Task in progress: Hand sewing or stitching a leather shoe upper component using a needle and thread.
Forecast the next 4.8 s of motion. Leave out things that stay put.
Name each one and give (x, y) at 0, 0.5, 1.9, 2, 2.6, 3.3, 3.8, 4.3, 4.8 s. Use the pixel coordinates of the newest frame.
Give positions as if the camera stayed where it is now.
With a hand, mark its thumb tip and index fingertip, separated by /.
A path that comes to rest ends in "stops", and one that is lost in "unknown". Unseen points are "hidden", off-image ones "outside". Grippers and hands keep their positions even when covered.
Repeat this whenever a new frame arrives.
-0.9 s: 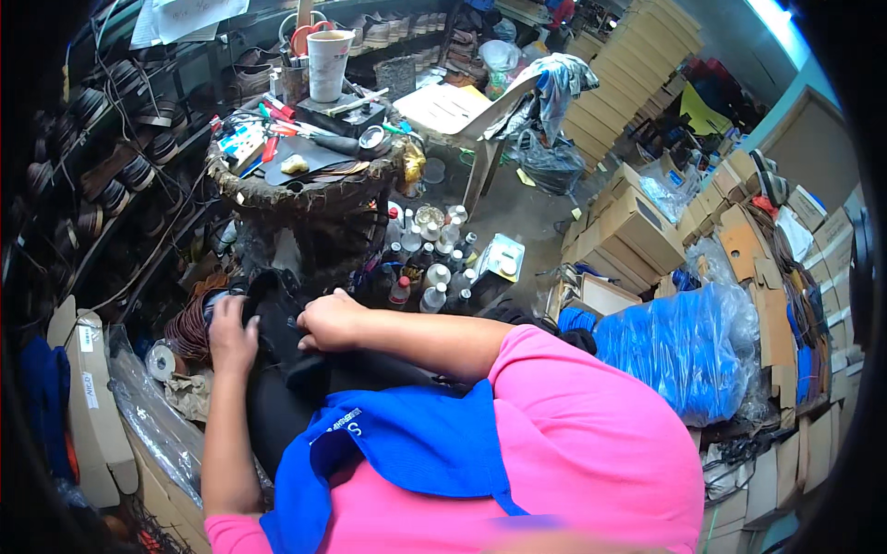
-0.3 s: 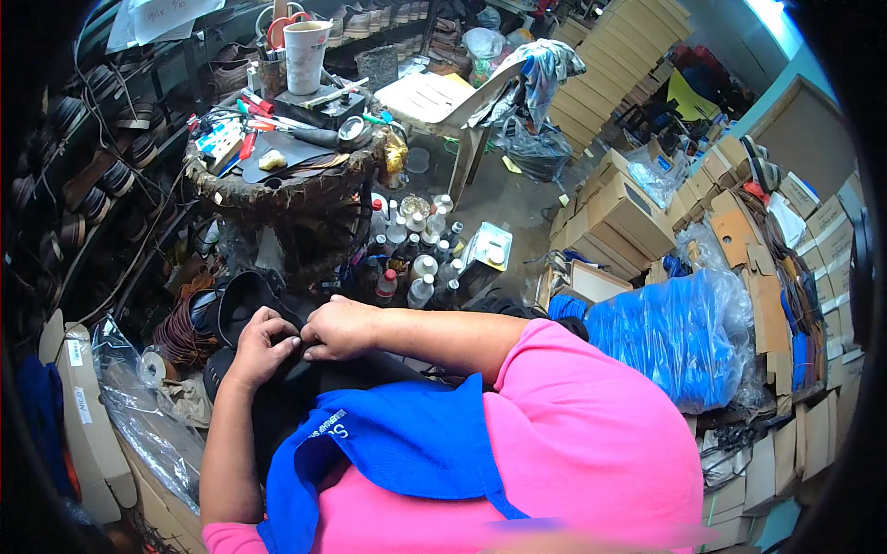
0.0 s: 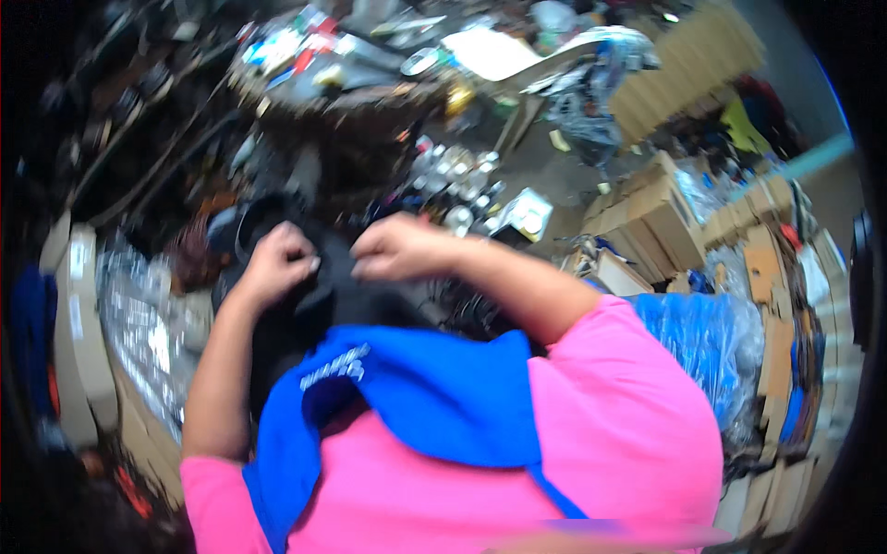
sewing needle with black thread: hidden (333, 266) (333, 268) (332, 268) (322, 277) (301, 293) (317, 277) (324, 277) (324, 276)
left hand: (313, 268)/(307, 260) (315, 266)/(326, 255) (316, 276)/(330, 253) (316, 276)/(331, 253) (267, 319)/(258, 308) (41, 371)/(53, 296) (272, 317)/(273, 302) (295, 295)/(304, 282) (300, 285)/(307, 276)
right hand: (361, 274)/(368, 261) (358, 262)/(346, 257) (355, 266)/(343, 260) (357, 265)/(344, 261) (357, 267)/(340, 262) (362, 279)/(337, 271) stops

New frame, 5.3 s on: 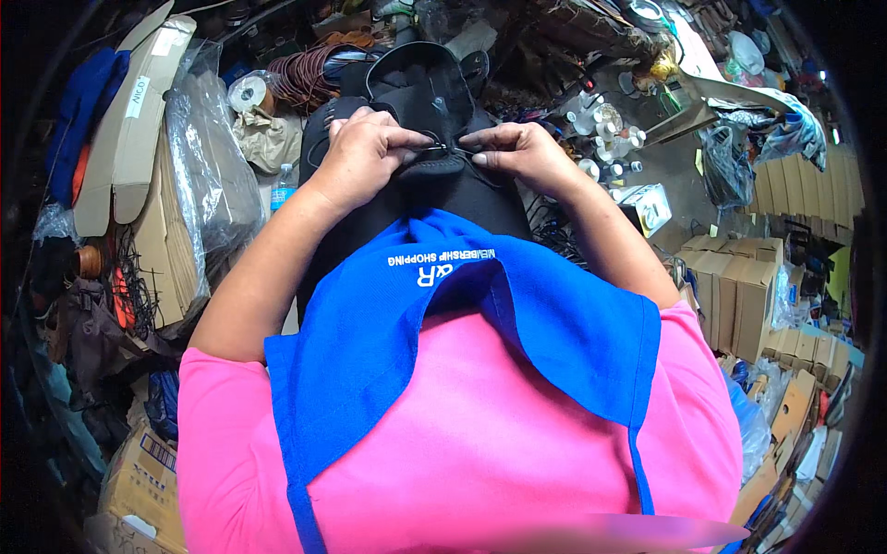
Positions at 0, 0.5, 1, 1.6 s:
sewing needle with black thread: (442, 147) (451, 146) (459, 146) (482, 142)
left hand: (405, 156)/(423, 141) (430, 155)/(428, 142) (408, 151)/(400, 143) (430, 148)/(430, 142)
right hand: (476, 161)/(463, 144) (465, 156)/(457, 143) (475, 149)/(479, 146) (505, 112)/(514, 105)

